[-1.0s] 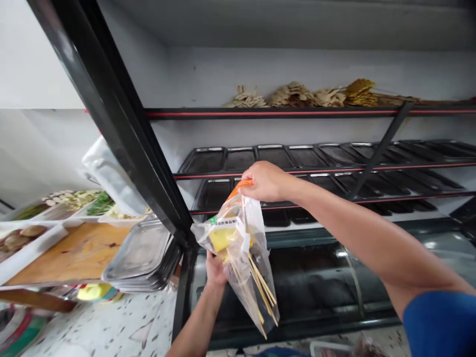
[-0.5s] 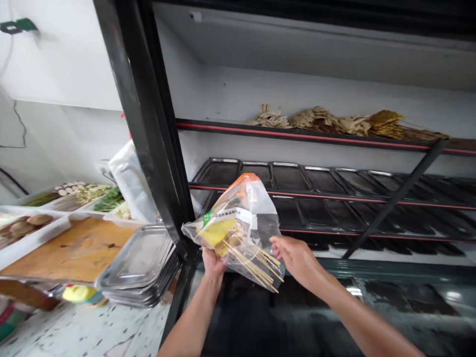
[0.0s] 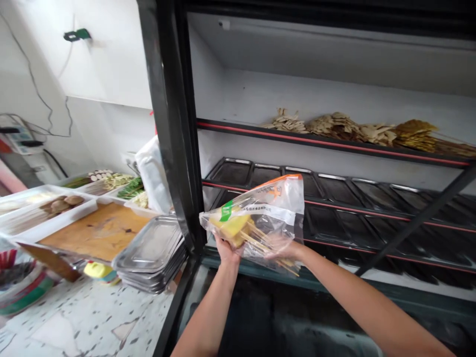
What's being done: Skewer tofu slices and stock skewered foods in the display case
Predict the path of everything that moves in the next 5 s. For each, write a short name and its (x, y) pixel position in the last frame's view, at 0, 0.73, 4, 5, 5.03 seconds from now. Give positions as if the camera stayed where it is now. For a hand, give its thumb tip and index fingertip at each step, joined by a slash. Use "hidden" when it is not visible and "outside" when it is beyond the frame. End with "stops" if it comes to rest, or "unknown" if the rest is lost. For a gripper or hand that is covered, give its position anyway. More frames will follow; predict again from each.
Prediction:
clear orange-topped bag of yellow skewers: (257, 222) (252, 235) hidden (235, 81) (235, 81)
left hand: (218, 228)/(231, 219) (212, 237)/(225, 229) unknown

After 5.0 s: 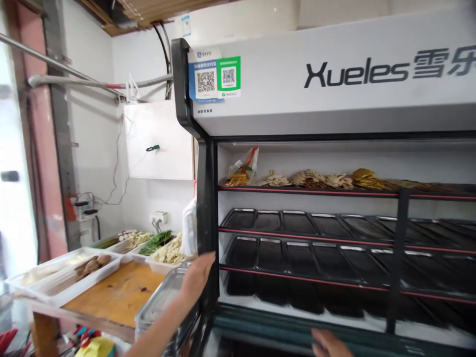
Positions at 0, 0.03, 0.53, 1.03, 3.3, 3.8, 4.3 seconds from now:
left hand: (217, 259)/(219, 256) (218, 244)/(220, 240) (239, 181)/(230, 175) (241, 181)/(229, 177) outside unknown

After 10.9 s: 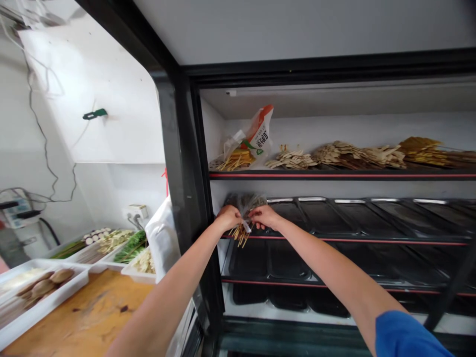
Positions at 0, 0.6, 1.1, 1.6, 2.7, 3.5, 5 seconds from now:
left hand: (243, 220)/(240, 221) (239, 226)/(241, 224) (244, 219)/(245, 221) (244, 220)/(245, 221) (244, 220)/(244, 219) (245, 221)/(247, 221) (227, 204)/(231, 205)
right hand: (250, 219)/(247, 217) (245, 222)/(240, 224) (248, 221)/(245, 222) (248, 219)/(245, 221) (252, 217)/(251, 219) (250, 223)/(250, 224) (282, 215)/(279, 217)

